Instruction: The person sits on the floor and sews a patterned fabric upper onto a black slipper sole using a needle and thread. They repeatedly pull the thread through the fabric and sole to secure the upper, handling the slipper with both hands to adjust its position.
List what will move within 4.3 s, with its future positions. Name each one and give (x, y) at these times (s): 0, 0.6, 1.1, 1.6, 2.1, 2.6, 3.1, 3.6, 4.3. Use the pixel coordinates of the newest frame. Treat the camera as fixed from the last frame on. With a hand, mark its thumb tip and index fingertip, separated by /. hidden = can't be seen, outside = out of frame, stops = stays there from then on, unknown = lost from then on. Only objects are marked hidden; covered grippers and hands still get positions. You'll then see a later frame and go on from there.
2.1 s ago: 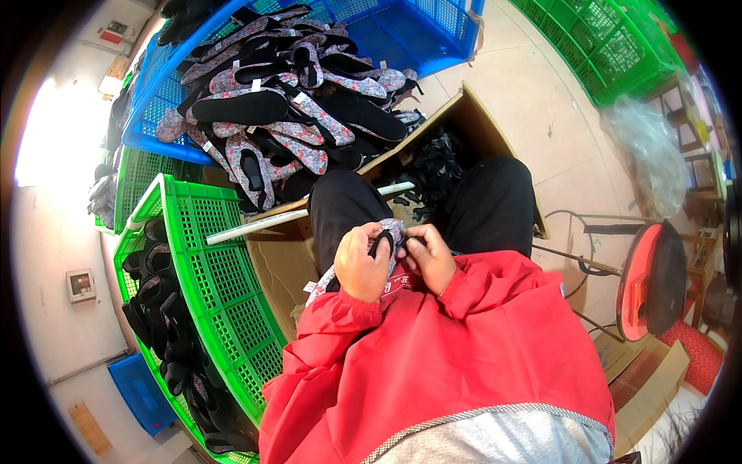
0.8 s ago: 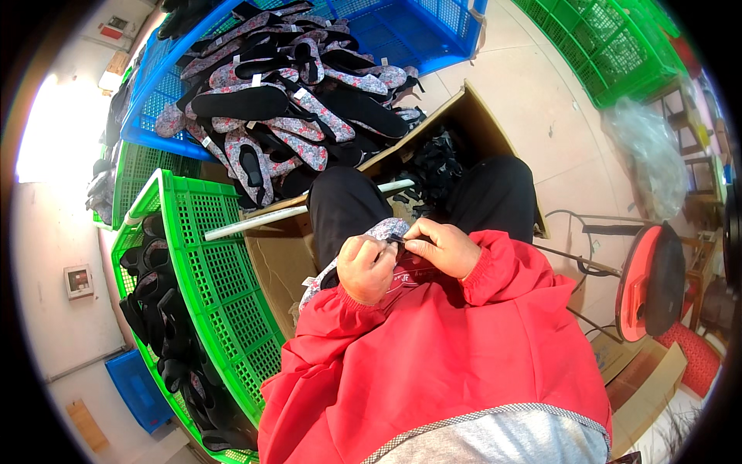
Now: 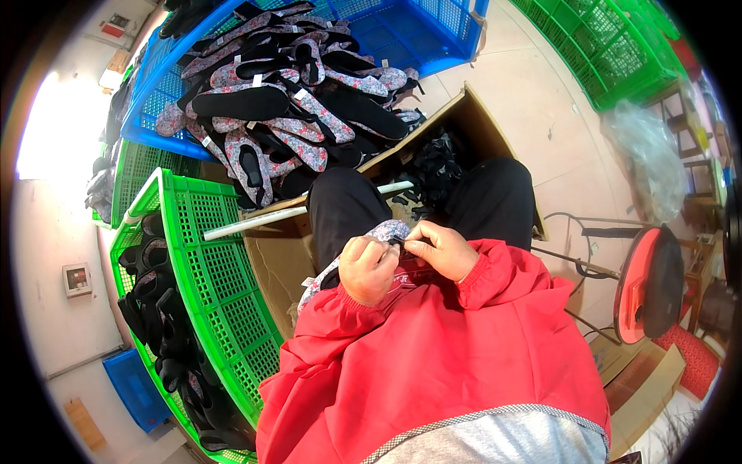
floral slipper with black sole: (345, 260) (346, 259) (348, 259) (345, 262) (370, 264) (370, 276) stops
small metal thread snips: (408, 241) (411, 240) (423, 229) (415, 236) (411, 238) (408, 239) (410, 231) stops
left hand: (393, 255)/(396, 250) (396, 255)/(397, 251) (397, 256)/(399, 253) (395, 257)/(397, 252) (364, 269)/(356, 244) (357, 253)/(358, 233) (349, 167)/(366, 161) (355, 172)/(361, 171) (352, 159)/(358, 158)
right hand: (408, 245)/(411, 245) (411, 244)/(417, 243) (420, 231)/(422, 236) (408, 250)/(409, 231) (397, 252)/(400, 228) (400, 257)/(396, 230) (403, 251)/(396, 224) stops

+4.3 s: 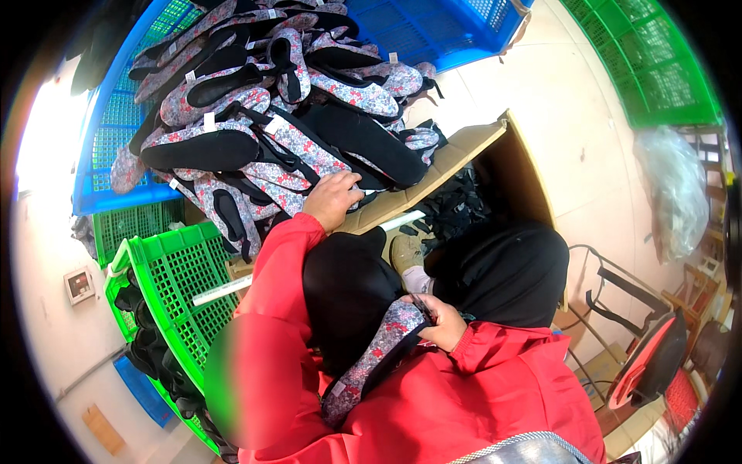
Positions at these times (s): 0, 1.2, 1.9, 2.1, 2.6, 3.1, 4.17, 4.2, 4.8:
floral slipper with black sole: (376, 356) (379, 353) (379, 351) (379, 350) (382, 350) (377, 351) (377, 358) (379, 376) (375, 378)
small metal thread snips: (422, 306) (425, 304) (425, 300) (425, 299) (426, 300) (423, 302) (435, 307) (433, 308) (396, 318)
left hand: (351, 200)/(359, 197) (359, 201)/(359, 199) (363, 202)/(363, 201) (363, 204)/(364, 202) (361, 199)/(361, 195) (366, 199)/(366, 196) (415, 359)/(425, 305) (414, 370)/(424, 315) (356, 367)/(339, 357)
right hand: (411, 330)/(404, 299) (416, 328)/(408, 297) (416, 324)/(409, 294) (416, 324)/(409, 294) (416, 324)/(409, 294) (415, 327)/(406, 296) (418, 328)/(417, 290) (418, 329)/(417, 290) (384, 330)/(387, 298)

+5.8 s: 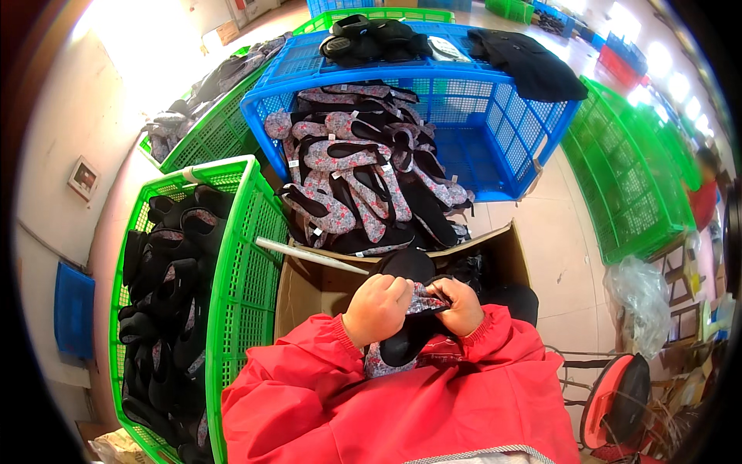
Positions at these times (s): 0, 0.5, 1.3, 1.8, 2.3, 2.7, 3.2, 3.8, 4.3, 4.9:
floral slipper with black sole: (406, 331) (410, 351) (414, 352) (415, 328) (405, 334) (403, 337) (399, 321) stops
small metal thread snips: (442, 297) (443, 332) (425, 309) (435, 295) (441, 307) (437, 317) stops
left hand: (404, 303)/(409, 286) (410, 352)/(413, 342) (417, 347)/(416, 364) (410, 329)/(428, 318) (413, 294)/(410, 305) (418, 293)/(409, 299) (387, 291)/(387, 282) (378, 306)/(374, 304) (371, 307)/(369, 304) (375, 299)/(374, 298)
right hand: (427, 303)/(429, 293) (438, 350)/(435, 346) (420, 328)/(415, 322) (423, 315)/(415, 307) (423, 317)/(424, 312) (416, 331)/(427, 322) (417, 332)/(424, 323) (416, 337)/(420, 324) (420, 333)/(427, 328) (419, 330)/(427, 325)

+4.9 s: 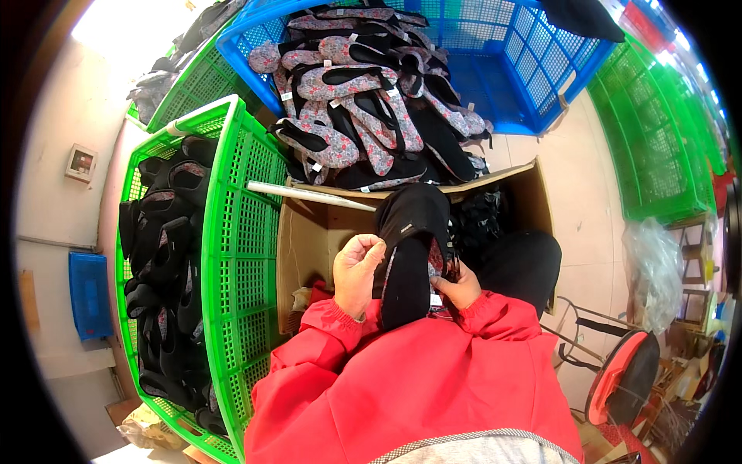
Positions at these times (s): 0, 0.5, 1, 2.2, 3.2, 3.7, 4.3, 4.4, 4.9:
floral slipper with black sole: (408, 274) (407, 275) (411, 279) (414, 277) (406, 252) stops
small metal thread snips: (453, 267) (452, 268) (449, 268) (454, 267) (478, 261) (464, 269) stops
left hand: (381, 246)/(379, 244) (389, 255)/(392, 251) (417, 269)/(425, 273) (410, 249)/(417, 251) (430, 268)/(429, 272) (434, 273)/(431, 278) stops
right hand: (431, 278)/(441, 272) (431, 280)/(443, 274) (428, 280)/(438, 273) (433, 278)/(441, 271) (450, 269)/(452, 258) (442, 279)/(437, 271) (442, 279)/(439, 277) stops

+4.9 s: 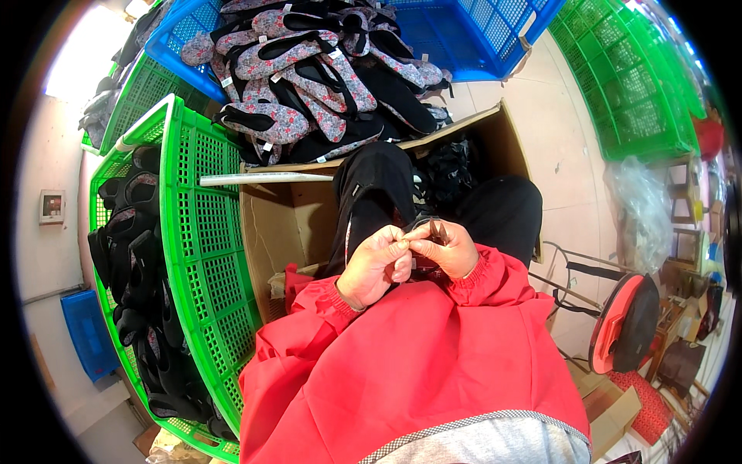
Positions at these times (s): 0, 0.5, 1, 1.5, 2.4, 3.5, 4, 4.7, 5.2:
small metal thread snips: (438, 231) (438, 229) (437, 227) (427, 226) (418, 223) (422, 227) (434, 230) stops
left hand: (404, 241)/(402, 242) (399, 237)/(390, 238) (401, 236)/(391, 239) (393, 242)/(387, 240) (391, 234)/(383, 235) (397, 237)/(385, 235) (408, 240)/(396, 236) stops
right hand: (414, 243)/(410, 241) (414, 244)/(405, 236) (410, 244)/(406, 236) (404, 245)/(402, 241) (399, 237)/(397, 235) (401, 238)/(401, 239) (414, 237)/(411, 246) stops

